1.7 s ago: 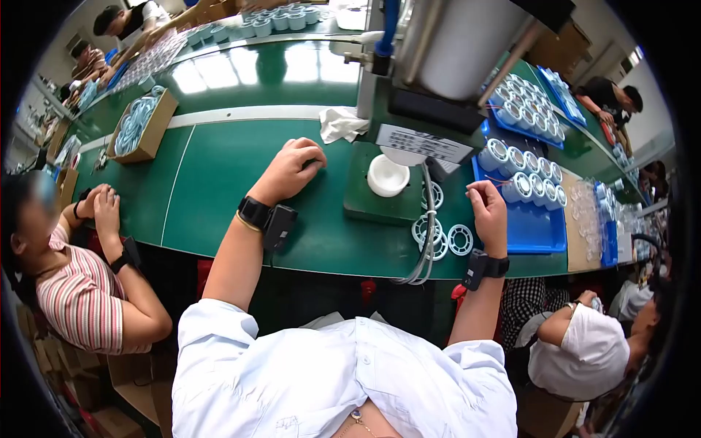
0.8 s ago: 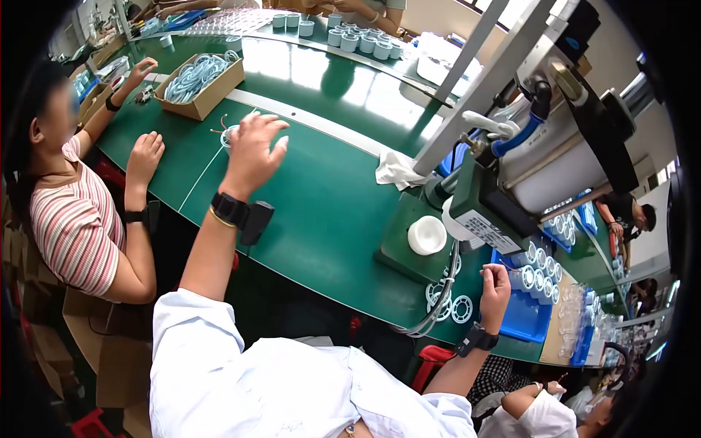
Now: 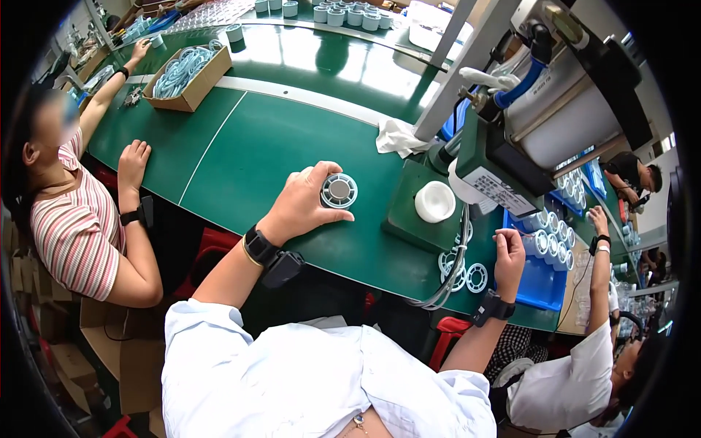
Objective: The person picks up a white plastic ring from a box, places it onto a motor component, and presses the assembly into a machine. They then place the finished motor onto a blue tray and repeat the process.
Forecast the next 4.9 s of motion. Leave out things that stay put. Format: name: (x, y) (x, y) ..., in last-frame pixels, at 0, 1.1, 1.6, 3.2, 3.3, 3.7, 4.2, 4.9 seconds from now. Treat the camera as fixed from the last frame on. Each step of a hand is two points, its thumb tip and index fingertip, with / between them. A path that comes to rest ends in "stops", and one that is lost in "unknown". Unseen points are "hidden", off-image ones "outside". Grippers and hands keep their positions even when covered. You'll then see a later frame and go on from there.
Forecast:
light blue cylindrical motor: (338, 191) (294, 215) (339, 219) (381, 192) (381, 192) (374, 197) (383, 153) (385, 168)
white spoked plastic ring: (464, 231) (464, 231) (429, 167) (383, 189) (383, 190) (377, 196) (388, 143) hidden
left hand: (346, 216)/(340, 168) (303, 239)/(296, 192) (334, 244)/(333, 198) (374, 214)/(377, 166) (374, 214)/(376, 165) (367, 214)/(372, 164) (380, 171)/(380, 129) (313, 151)/(312, 146)
right hand: (500, 235)/(497, 235) (414, 184)/(414, 168) (421, 193)/(431, 159) (384, 222)/(383, 172) (384, 222)/(383, 171) (468, 178)/(484, 146) (493, 188)/(495, 174) (439, 178)/(437, 157)

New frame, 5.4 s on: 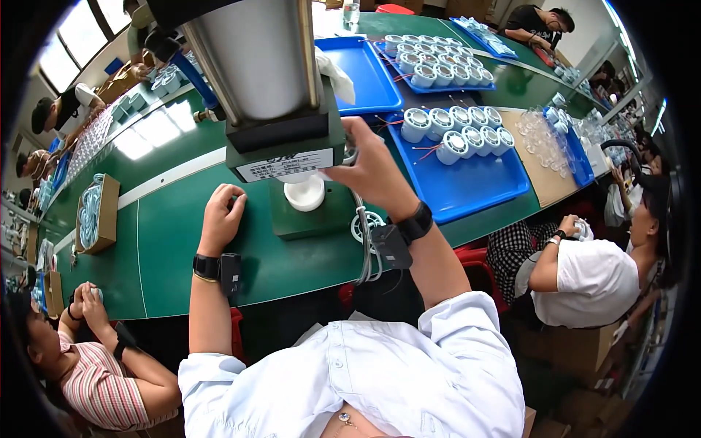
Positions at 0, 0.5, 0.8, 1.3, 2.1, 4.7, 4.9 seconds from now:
light blue cylindrical motor: (349, 153) (446, 146) (490, 176) stops
white spoked plastic ring: hidden (448, 140) (496, 172) stops
white spoked plastic ring: (473, 200) (473, 200) (473, 200) (441, 191) stops
left hand: (244, 198)/(241, 197) (248, 181)/(246, 181) (260, 167)/(257, 165) (304, 160)/(301, 159) (297, 164)/(295, 161) (298, 162)/(295, 160) (265, 149)/(262, 144)
right hand: (323, 168)/(334, 127) (440, 151)/(456, 125) (434, 207)/(433, 179) (448, 204)/(446, 191) (457, 181)/(455, 172) unknown

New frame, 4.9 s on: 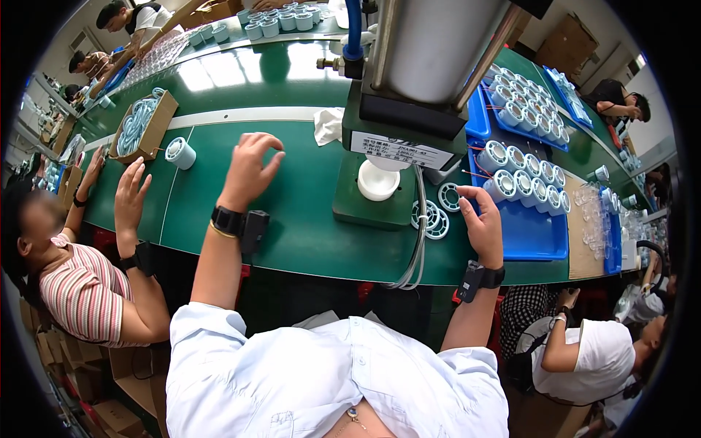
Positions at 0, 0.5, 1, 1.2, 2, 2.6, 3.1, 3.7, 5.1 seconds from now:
light blue cylindrical motor: (181, 153) (198, 162) (310, 183) (370, 170) (383, 170) (384, 177) (435, 160) (558, 224) (561, 226)
left hand: (278, 154)/(275, 149) (205, 170)/(197, 137) (326, 204)/(315, 163) (381, 193)/(370, 151) (389, 193)/(373, 149) (290, 141)/(288, 141) (287, 149)/(285, 147) (286, 149)/(284, 147) (295, 142)/(294, 141)
right hand: (462, 199)/(460, 190) (462, 201)/(461, 193) (462, 199)/(460, 191) (461, 200)/(459, 191) (445, 189)/(445, 175) (431, 181)/(431, 164) (407, 169)/(428, 138) (551, 230)/(570, 223) (486, 197)/(483, 192)

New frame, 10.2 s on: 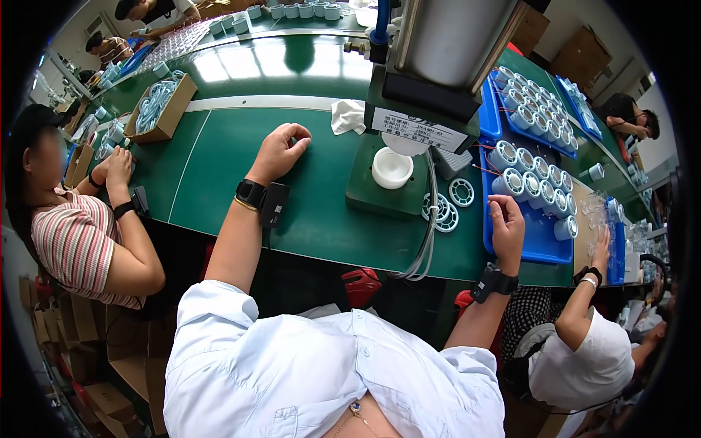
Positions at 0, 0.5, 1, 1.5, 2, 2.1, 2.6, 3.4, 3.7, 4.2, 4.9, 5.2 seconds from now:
light blue cylindrical motor: hidden hidden hidden (183, 146) (200, 142) (208, 140) (310, 163) (392, 163) (392, 165) (390, 168) (531, 203) (554, 223)
left hand: (306, 140)/(305, 139) (304, 136)/(304, 135) (308, 136)/(307, 134) (306, 144)/(305, 141) (201, 144)/(198, 125) (213, 153)/(210, 125) (317, 182)/(305, 151) (396, 186)/(396, 150) (383, 174)/(382, 148) (329, 153)/(329, 139) (317, 152)/(320, 138) (322, 150)/(324, 141)
right hand: (494, 202)/(490, 200) (493, 199)/(489, 197) (496, 198)/(491, 195) (492, 201)/(489, 197) (495, 204)/(492, 200) (497, 204)/(493, 200) (493, 205)/(490, 201) (504, 202)/(500, 195) (457, 185)/(459, 173) (446, 182)/(447, 159) (519, 205)/(539, 193) (546, 223)/(565, 216)

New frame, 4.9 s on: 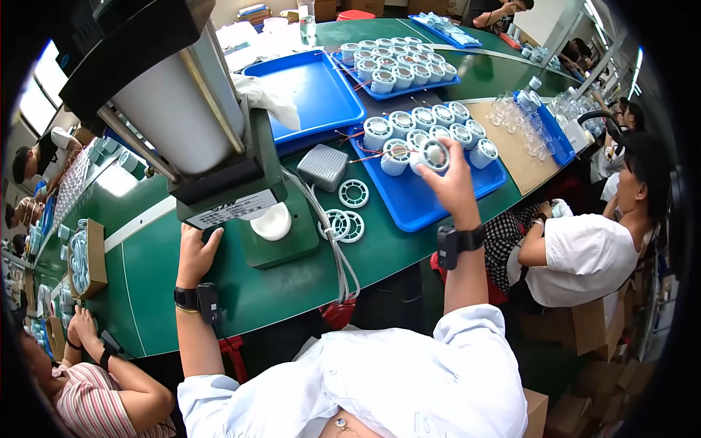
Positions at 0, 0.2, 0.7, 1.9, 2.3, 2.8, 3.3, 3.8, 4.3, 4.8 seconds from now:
light blue cylindrical motor: (432, 158) (471, 156) (447, 166) stops
light blue cylindrical motor: hidden hidden (116, 281) (220, 230) (281, 209) (283, 210) (283, 210) (315, 190) (424, 188) hidden
light blue cylindrical motor: hidden hidden hidden hidden hidden hidden hidden (100, 309) (100, 309) (151, 271)
left hand: (218, 232)/(215, 218) (220, 229)/(218, 219) (221, 226)/(223, 227) (242, 240)/(212, 207) (297, 227)/(269, 188) (271, 229)/(250, 195) (214, 219)/(209, 213) (216, 223)/(210, 216) (130, 246)/(123, 240) (162, 278)/(143, 251)
right hand: (419, 167)/(435, 143) (464, 161)/(479, 142) (377, 191)/(373, 190) (377, 188)/(373, 188) (377, 190)/(373, 190) (340, 187)/(333, 173) (338, 190)/(327, 173) (294, 212)/(286, 174) (419, 203)/(424, 167) (393, 184)/(396, 155)

